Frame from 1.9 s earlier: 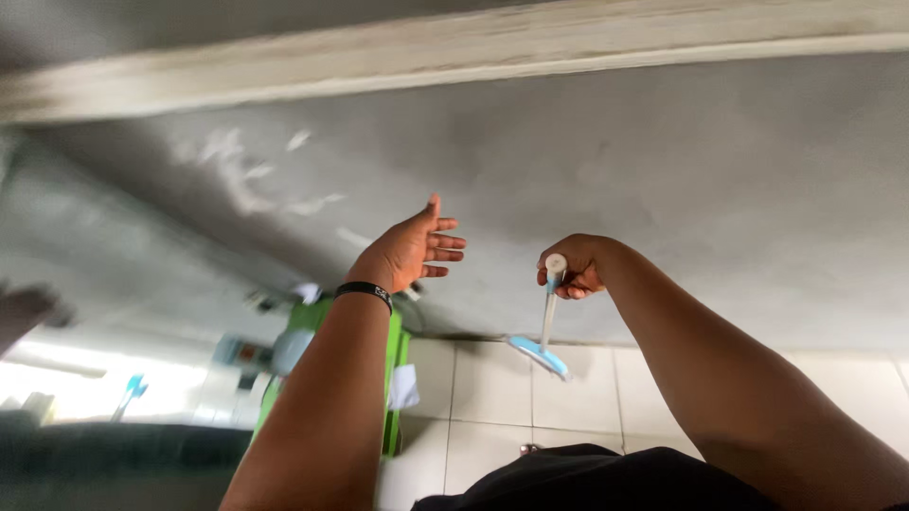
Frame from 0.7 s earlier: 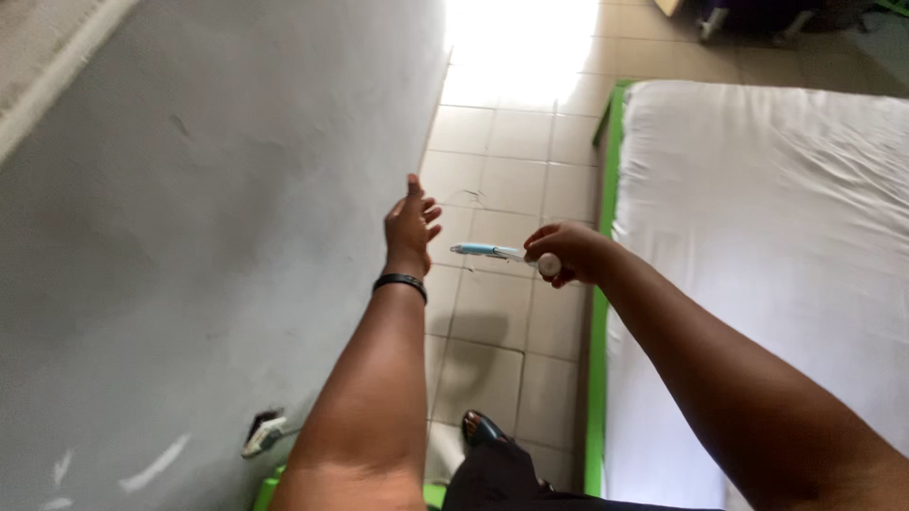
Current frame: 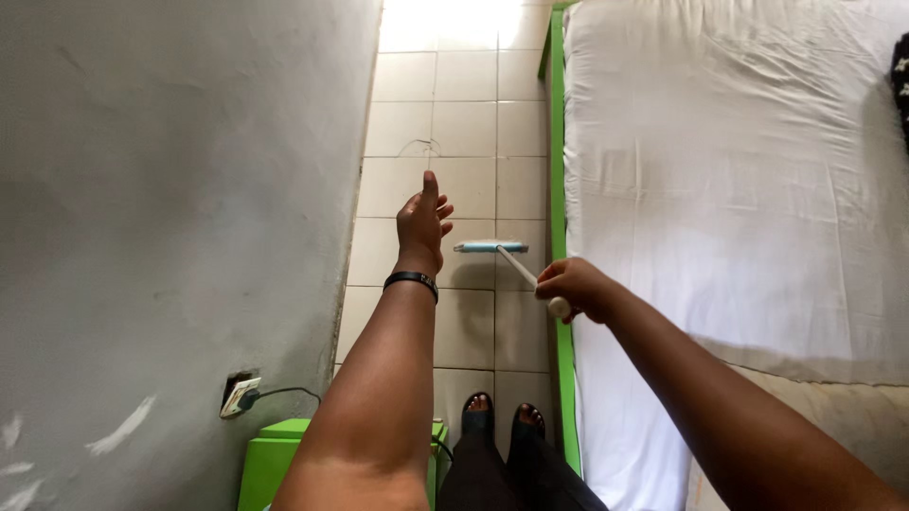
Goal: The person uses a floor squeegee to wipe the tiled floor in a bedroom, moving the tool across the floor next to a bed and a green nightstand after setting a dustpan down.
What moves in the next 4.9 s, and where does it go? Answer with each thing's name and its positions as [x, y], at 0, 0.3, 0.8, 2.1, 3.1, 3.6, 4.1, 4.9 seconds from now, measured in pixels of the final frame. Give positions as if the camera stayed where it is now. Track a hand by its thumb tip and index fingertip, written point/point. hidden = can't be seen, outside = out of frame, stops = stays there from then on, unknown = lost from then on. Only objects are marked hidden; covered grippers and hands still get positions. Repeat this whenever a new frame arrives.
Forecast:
blue floor squeegee with white handle: [516, 265] [517, 269] [514, 261] [525, 269] [479, 259] [463, 273] [438, 213] [397, 237]
left hand: [429, 177]/[437, 194] [421, 193]/[433, 210] [399, 182]/[412, 198] [390, 156]/[402, 168] [374, 162]/[386, 173] [340, 174]/[355, 184] [310, 176]/[327, 186] [300, 163]/[318, 172]
right hand: [538, 293]/[539, 287] [537, 310]/[540, 303] [553, 326]/[559, 328] [569, 329]/[571, 330] [512, 325]/[513, 323] [504, 332]/[509, 330] [483, 273]/[486, 266] [429, 277]/[432, 267]

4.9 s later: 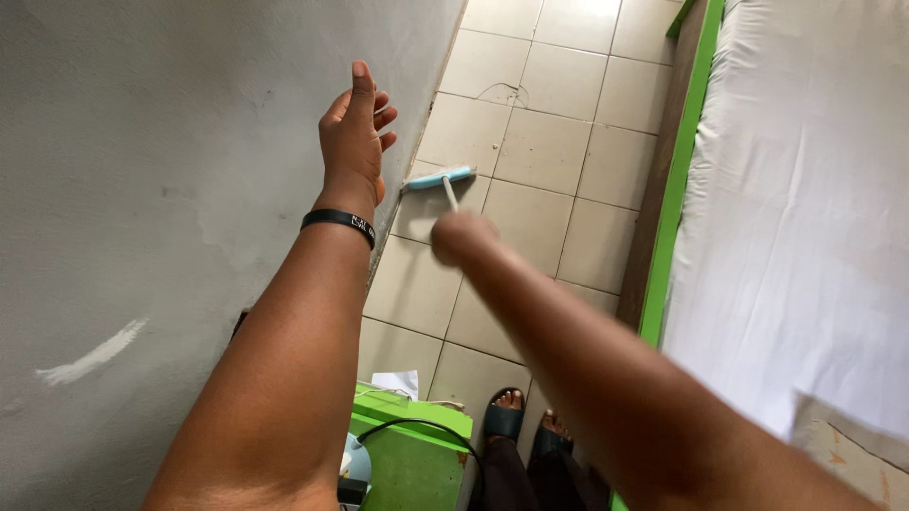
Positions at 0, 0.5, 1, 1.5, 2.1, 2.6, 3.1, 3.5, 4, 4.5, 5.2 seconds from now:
blue floor squeegee with white handle: [450, 192] [459, 201] [499, 191] [533, 166] [558, 179] [588, 215] [615, 231] [636, 187] [596, 202] [565, 223] [535, 232]
left hand: [360, 71]/[378, 91] [374, 72]/[391, 96] [398, 71]/[412, 93] [417, 74]/[424, 98] [439, 74]/[444, 97] [473, 78]/[474, 100] [479, 78]/[478, 101] [484, 80]/[482, 102] [473, 87]/[471, 110] [462, 94]/[464, 113] [440, 79]/[448, 102]
right hand: [477, 245]/[483, 235] [465, 256]/[470, 243] [503, 244]/[511, 254] [557, 207]/[567, 197] [564, 224]/[579, 211] [588, 268]/[606, 261] [625, 279]/[645, 268] [645, 239]/[660, 235] [605, 268]/[614, 259] [563, 294]/[579, 289] [540, 307]/[550, 303]

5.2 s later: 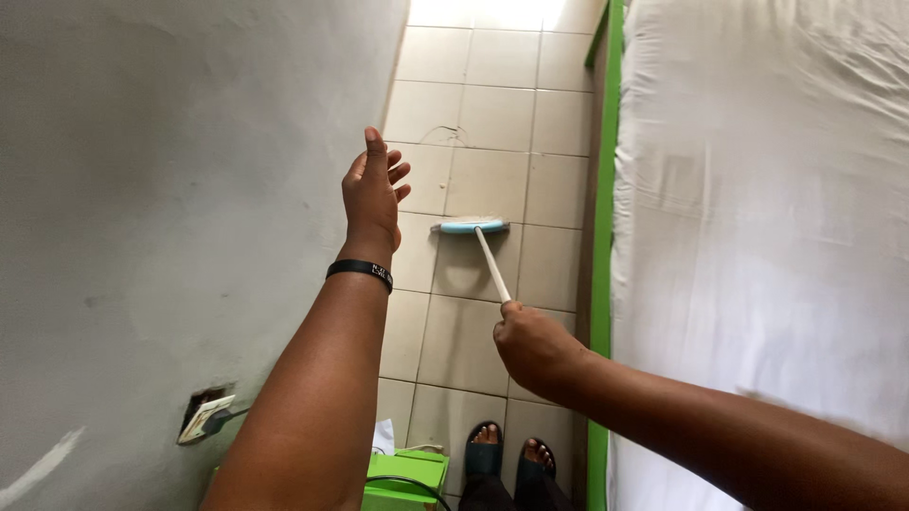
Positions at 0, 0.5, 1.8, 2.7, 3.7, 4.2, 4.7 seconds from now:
blue floor squeegee with white handle: [489, 257] [467, 204] [411, 212] [448, 214] [522, 177] [548, 172] [568, 180]
left hand: [369, 130]/[385, 147] [319, 137]/[341, 155] [281, 120]/[309, 139] [315, 92]/[342, 114] [378, 70]/[392, 95] [425, 67]/[433, 92] [460, 54]/[463, 81]
right hand: [505, 330]/[514, 324] [487, 265]/[498, 257] [403, 291]/[411, 286] [458, 279]/[462, 269] [538, 231]/[543, 234] [568, 227]/[573, 230] [571, 235]/[579, 240]

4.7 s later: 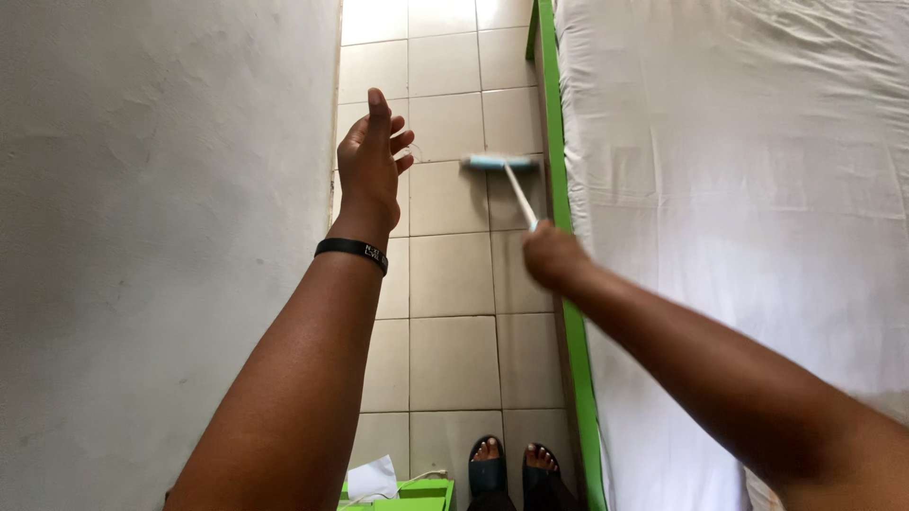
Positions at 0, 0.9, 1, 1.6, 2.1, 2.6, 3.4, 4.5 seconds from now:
blue floor squeegee with white handle: [517, 190] [521, 203] [520, 212] [507, 175] [497, 190] [448, 215] [417, 188] [393, 226]
left hand: [373, 96]/[389, 115] [391, 79]/[397, 103] [398, 74]/[407, 98] [423, 37]/[426, 66] [365, 50]/[380, 77] [310, 58]/[333, 88] [269, 63]/[299, 89] [259, 54]/[289, 82]
right hand: [530, 244]/[539, 247] [543, 250]/[546, 250] [542, 262]/[545, 261] [538, 213]/[539, 216] [535, 248]/[541, 243] [485, 266]/[490, 259] [453, 247]/[455, 240] [424, 332]/[417, 314]

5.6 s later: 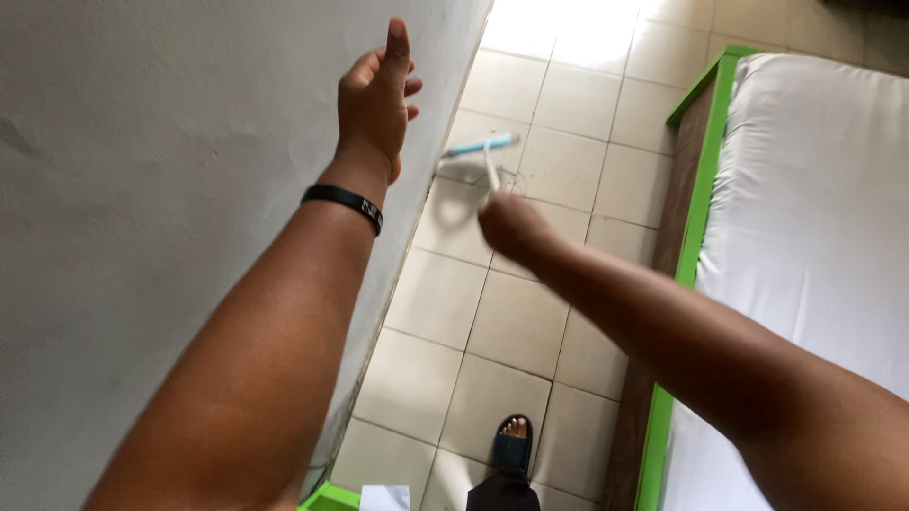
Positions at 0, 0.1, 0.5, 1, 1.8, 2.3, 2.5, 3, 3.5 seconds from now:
blue floor squeegee with white handle: [490, 165] [492, 198] [494, 177] [524, 224] [591, 184] [630, 194] [624, 213] [661, 177] [649, 167]
left hand: [398, 40]/[410, 60] [408, 35]/[419, 58] [447, 34]/[450, 54] [453, 36]/[453, 59] outside/[486, 23] [593, 4]/[565, 28] [612, 4]/[581, 30] [610, 14]/[579, 40] outside/[614, 13]
right hand: [500, 221]/[510, 222] [495, 267]/[504, 271] [506, 235]/[513, 233] [519, 313]/[519, 297] [606, 259]/[614, 254] [642, 266]/[653, 264] [618, 290]/[627, 289] [677, 248]/[683, 247] [651, 229]/[655, 230]

